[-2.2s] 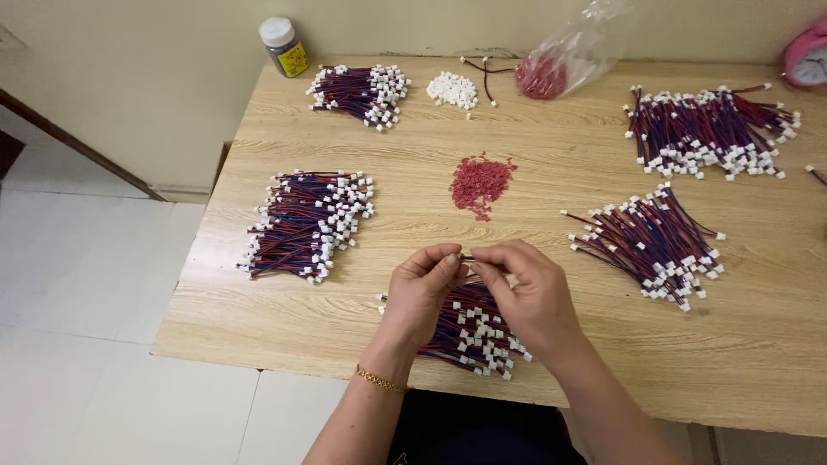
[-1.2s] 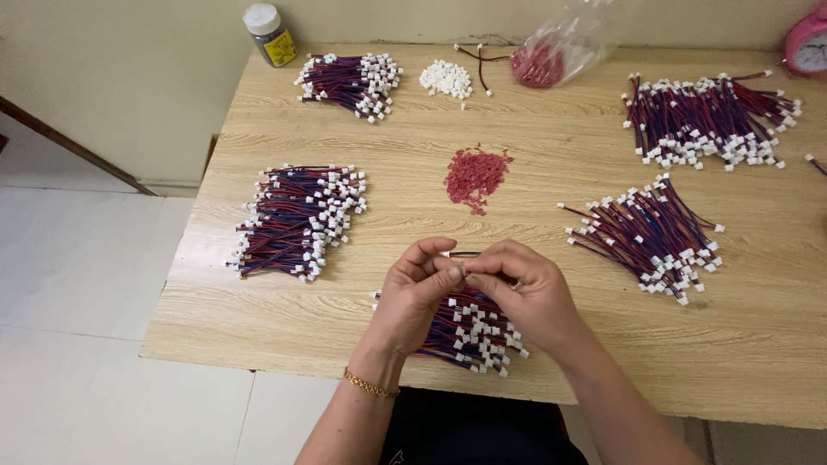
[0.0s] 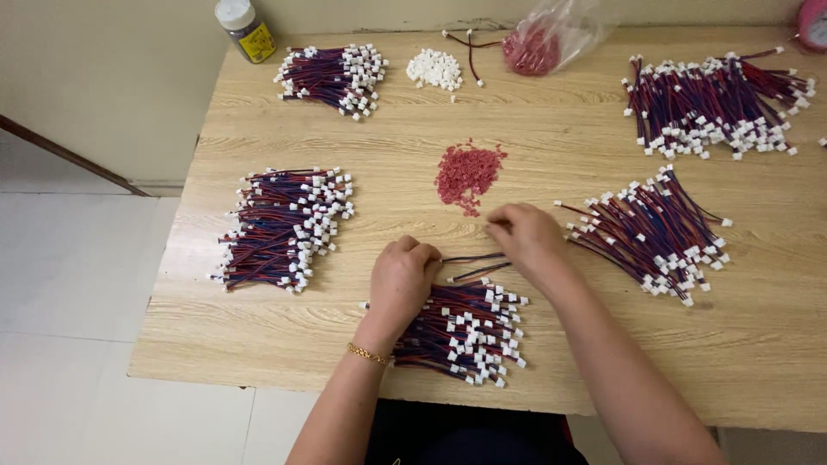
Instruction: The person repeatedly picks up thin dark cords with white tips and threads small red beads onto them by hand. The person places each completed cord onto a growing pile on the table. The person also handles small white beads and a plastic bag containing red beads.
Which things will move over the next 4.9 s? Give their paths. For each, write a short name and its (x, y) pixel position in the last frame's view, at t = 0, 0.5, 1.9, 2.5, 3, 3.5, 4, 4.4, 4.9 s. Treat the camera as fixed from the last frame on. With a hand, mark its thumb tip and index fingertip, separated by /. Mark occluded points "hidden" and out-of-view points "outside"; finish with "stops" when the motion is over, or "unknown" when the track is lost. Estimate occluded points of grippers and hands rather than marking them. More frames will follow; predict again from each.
dark red-blue cord with white tips: (470, 257) (468, 252) (465, 252) (465, 251) (460, 252) (460, 252) (504, 260) (490, 281) (492, 292)
left hand: (439, 265)/(436, 258) (440, 264)/(439, 258) (432, 258)/(432, 247) (432, 258)/(432, 248) (428, 259)/(426, 248) (438, 258)/(440, 247) (450, 272)/(443, 249) (462, 280)/(453, 253) (459, 293)/(454, 261)
right hand: (489, 235)/(487, 226) (481, 214)/(483, 210) (508, 213)/(507, 201) (479, 222)/(476, 213) (464, 208)/(469, 209) (468, 267)/(470, 255) (471, 287)/(471, 271) (474, 284)/(477, 280) (462, 300)/(465, 290)

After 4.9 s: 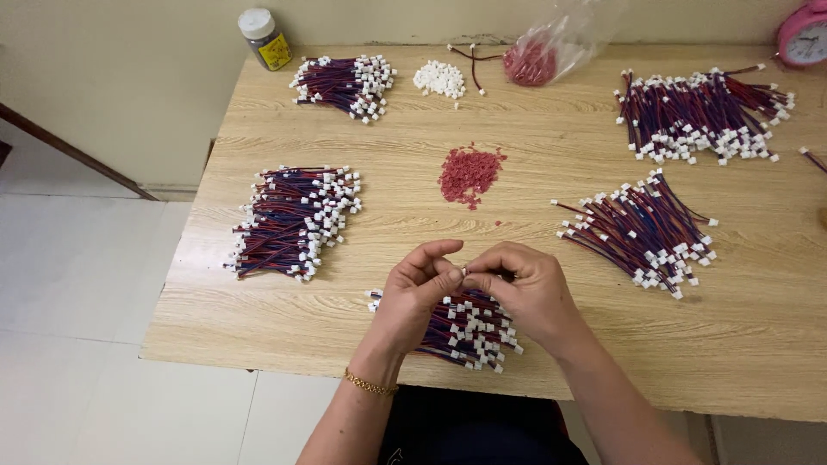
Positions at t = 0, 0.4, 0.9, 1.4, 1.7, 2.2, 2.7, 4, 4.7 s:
dark red-blue cord with white tips: (491, 271) (492, 271) (504, 261) hidden hidden hidden hidden hidden hidden
dark red-blue cord with white tips: hidden hidden hidden (482, 257) (483, 257) (481, 255) (468, 244) (465, 252) (474, 249)
left hand: (460, 274)/(456, 244) (458, 277)/(452, 242) (471, 267)/(472, 238) (454, 266)/(450, 256) (458, 269)/(455, 264) (449, 265)/(445, 253) (446, 251)/(446, 247) (453, 255)/(448, 240) (454, 252)/(450, 237)
right hand: (463, 277)/(466, 268) (469, 281)/(464, 274) (494, 268)/(494, 259) (478, 213)/(478, 206) (464, 207)/(468, 202) (496, 198)/(501, 196) (483, 254)/(484, 242) (472, 259)/(471, 247) (472, 250)/(471, 248)

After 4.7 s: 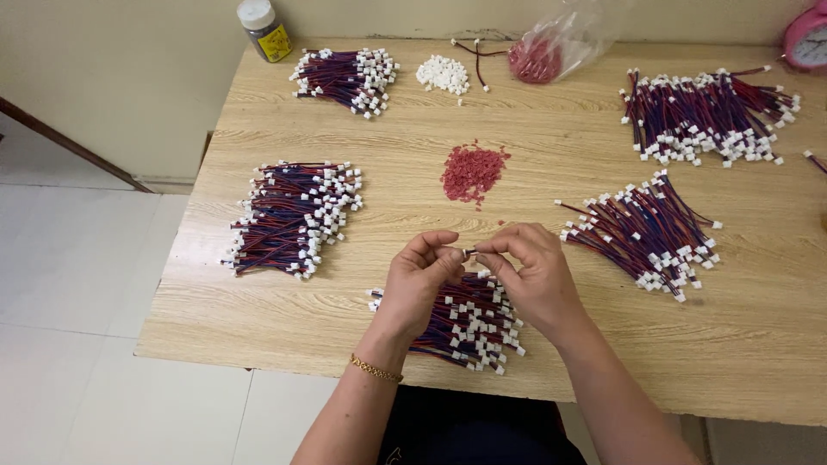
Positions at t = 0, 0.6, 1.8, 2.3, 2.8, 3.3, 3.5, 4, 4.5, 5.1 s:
dark red-blue cord with white tips: (481, 252) (452, 217) (488, 234) (492, 238) (485, 264) (486, 268) (490, 269) stops
left hand: (459, 254)/(454, 239) (422, 237)/(418, 229) (451, 253)/(446, 242) (456, 256)/(450, 243) (460, 261)/(453, 241) (454, 264)/(450, 244) (457, 264)/(453, 243) (460, 267)/(456, 247) (463, 269)/(461, 250) (468, 270)/(469, 251)
right hand: (479, 254)/(478, 251) (466, 256)/(463, 251) (466, 266)/(460, 251) (472, 271)/(470, 257) (468, 259)/(471, 258) (467, 267)/(462, 259) (468, 268)/(466, 261) (467, 269)/(469, 260) (467, 275)/(468, 265) (470, 276)/(467, 264)

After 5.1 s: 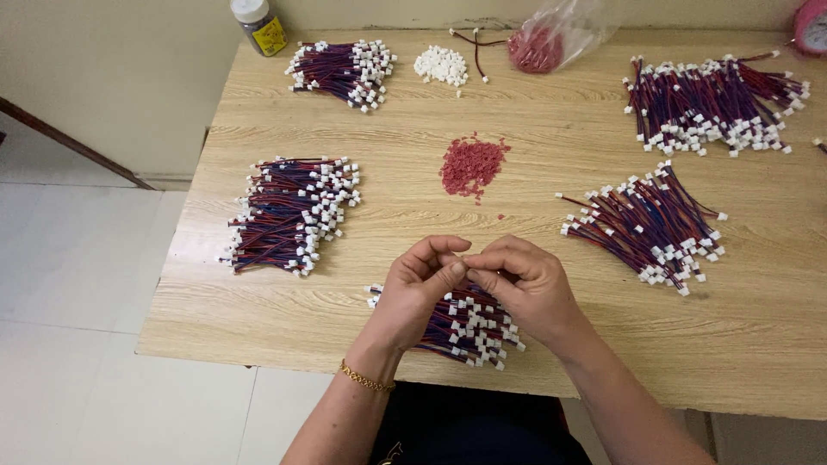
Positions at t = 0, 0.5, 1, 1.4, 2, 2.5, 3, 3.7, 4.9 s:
dark red-blue cord with white tips: (488, 270) (496, 272) (590, 228) hidden hidden hidden hidden hidden hidden
dark red-blue cord with white tips: hidden hidden (442, 265) (441, 262) (441, 265) (447, 224) (470, 264) (481, 270) (610, 281)
left hand: (465, 266)/(467, 247) (464, 273)/(463, 247) (399, 249)/(400, 234) (403, 262)/(403, 254) (400, 264)/(402, 260) (406, 246)/(412, 236) (451, 262)/(446, 233) (454, 268)/(451, 238) (412, 279)/(419, 269)
right hand: (467, 273)/(464, 260) (473, 281)/(467, 266) (558, 228)/(557, 222) (472, 210)/(477, 204) (480, 231)/(479, 220) (485, 253)/(482, 238) (461, 263)/(456, 254) (456, 270)/(453, 261) (537, 227)/(535, 218)

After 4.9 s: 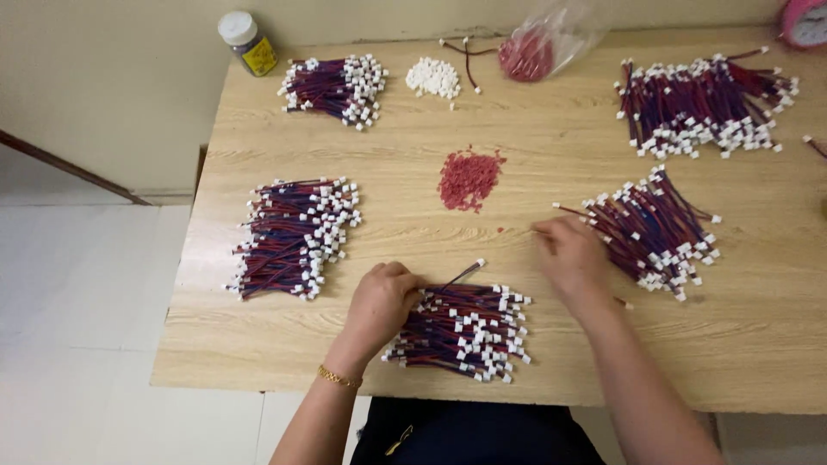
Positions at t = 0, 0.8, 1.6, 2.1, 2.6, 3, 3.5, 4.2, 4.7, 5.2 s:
dark red-blue cord with white tips: hidden (448, 249) (470, 247) (475, 255) (476, 257) (492, 261) (550, 245) hidden hidden hidden
dark red-blue cord with white tips: (456, 278) (456, 278) (456, 278) (456, 278) (456, 278) (456, 278) (456, 278) (449, 277) (436, 259) (450, 261)
left hand: (418, 295)/(425, 286) (410, 264)/(408, 249) (448, 245)/(447, 234) (451, 254)/(445, 238) (453, 256)/(447, 241) (461, 264)/(453, 235) (432, 261)/(433, 245) (417, 293)/(418, 284) (409, 268)/(411, 260) (416, 274)/(417, 265)
right hand: (537, 237)/(535, 228) (486, 203)/(488, 201) (467, 252)/(459, 244) (457, 262)/(453, 253) (452, 263)/(451, 252) (473, 271)/(467, 258) (528, 242)/(527, 235) (486, 211)/(485, 201) (485, 205)/(487, 201) (496, 205)/(498, 199)

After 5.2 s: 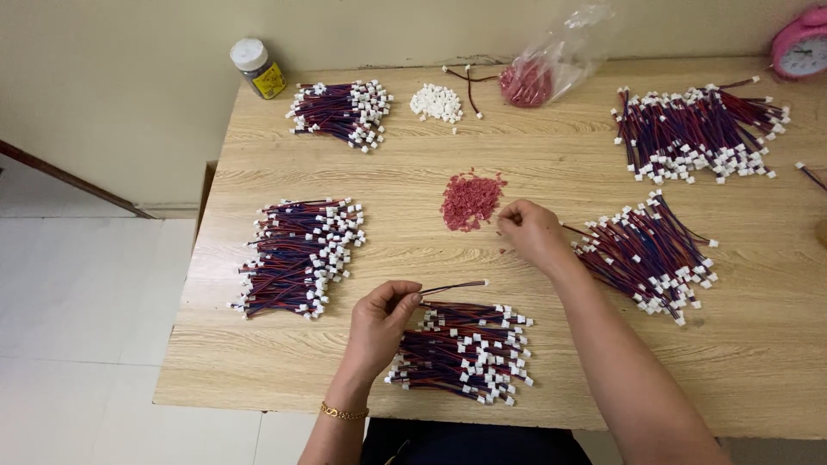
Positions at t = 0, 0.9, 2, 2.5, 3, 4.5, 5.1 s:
dark red-blue cord with white tips: (452, 285) (467, 270) (472, 279) (472, 281) (481, 282) (497, 279) (491, 282)
left hand: (418, 298)/(420, 290) (434, 279)/(434, 269) (453, 280)/(453, 270) (454, 282)/(454, 270) (459, 278)/(460, 268) (471, 276)/(473, 266) (468, 277)/(463, 262)
right hand: (497, 230)/(499, 223) (509, 257)/(511, 252) (491, 282)/(488, 273) (495, 281)/(486, 271) (504, 275)/(502, 267) (509, 282)/(505, 274) (499, 289)/(495, 278)

